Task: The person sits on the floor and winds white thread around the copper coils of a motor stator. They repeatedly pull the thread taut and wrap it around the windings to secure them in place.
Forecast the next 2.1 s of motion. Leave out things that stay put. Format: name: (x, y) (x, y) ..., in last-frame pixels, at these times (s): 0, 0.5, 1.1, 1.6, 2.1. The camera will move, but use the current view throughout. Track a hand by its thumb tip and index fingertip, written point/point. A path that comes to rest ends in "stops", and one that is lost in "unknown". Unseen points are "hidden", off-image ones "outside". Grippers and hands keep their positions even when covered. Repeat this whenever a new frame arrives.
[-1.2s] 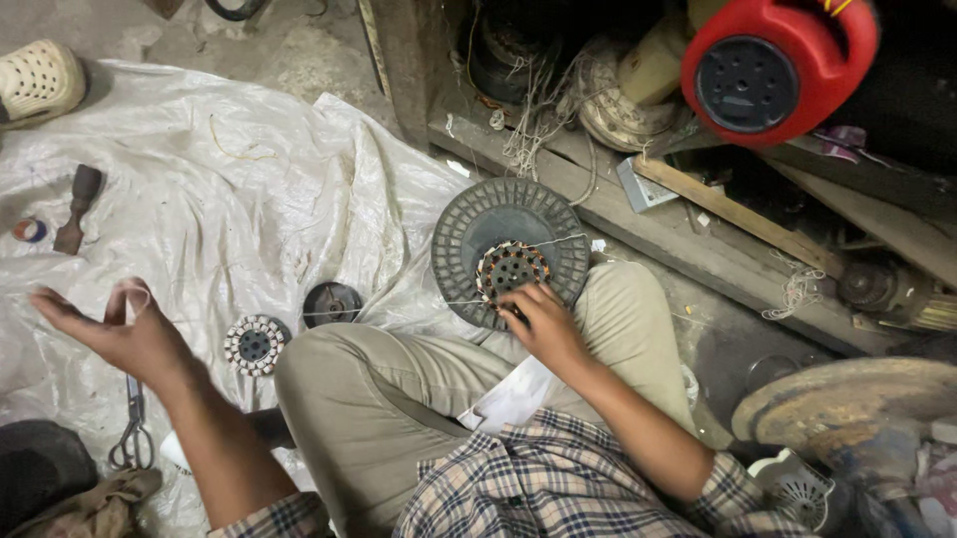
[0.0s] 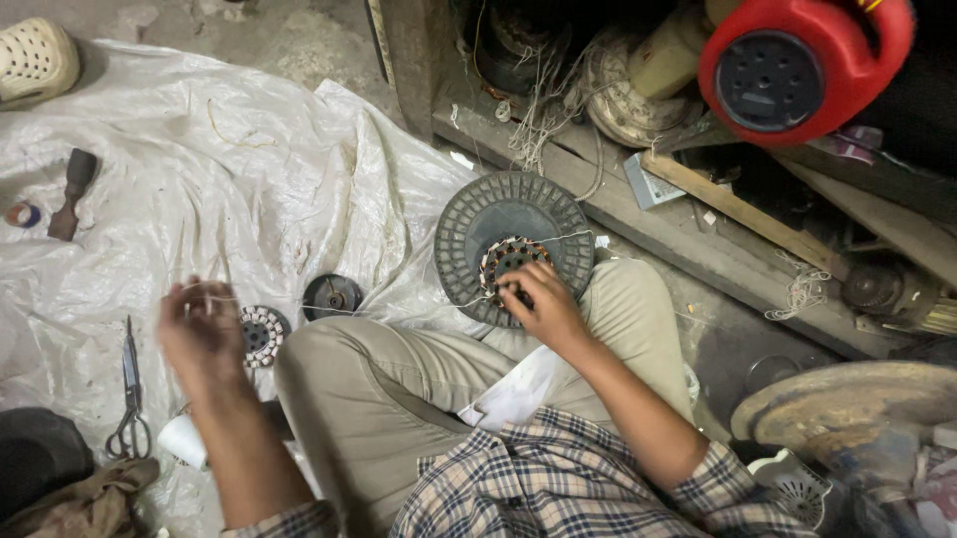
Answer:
white thread: (366, 311) (438, 299) (491, 301) (464, 329) (432, 295)
left hand: (180, 284)/(179, 276) (280, 297)/(252, 271) (500, 311)/(490, 299) (331, 357)/(384, 388) (27, 306)/(72, 322)
right hand: (503, 295)/(504, 284) (510, 284)/(510, 286) (496, 300)/(500, 311) (534, 319)/(552, 315) (664, 329)/(646, 347)

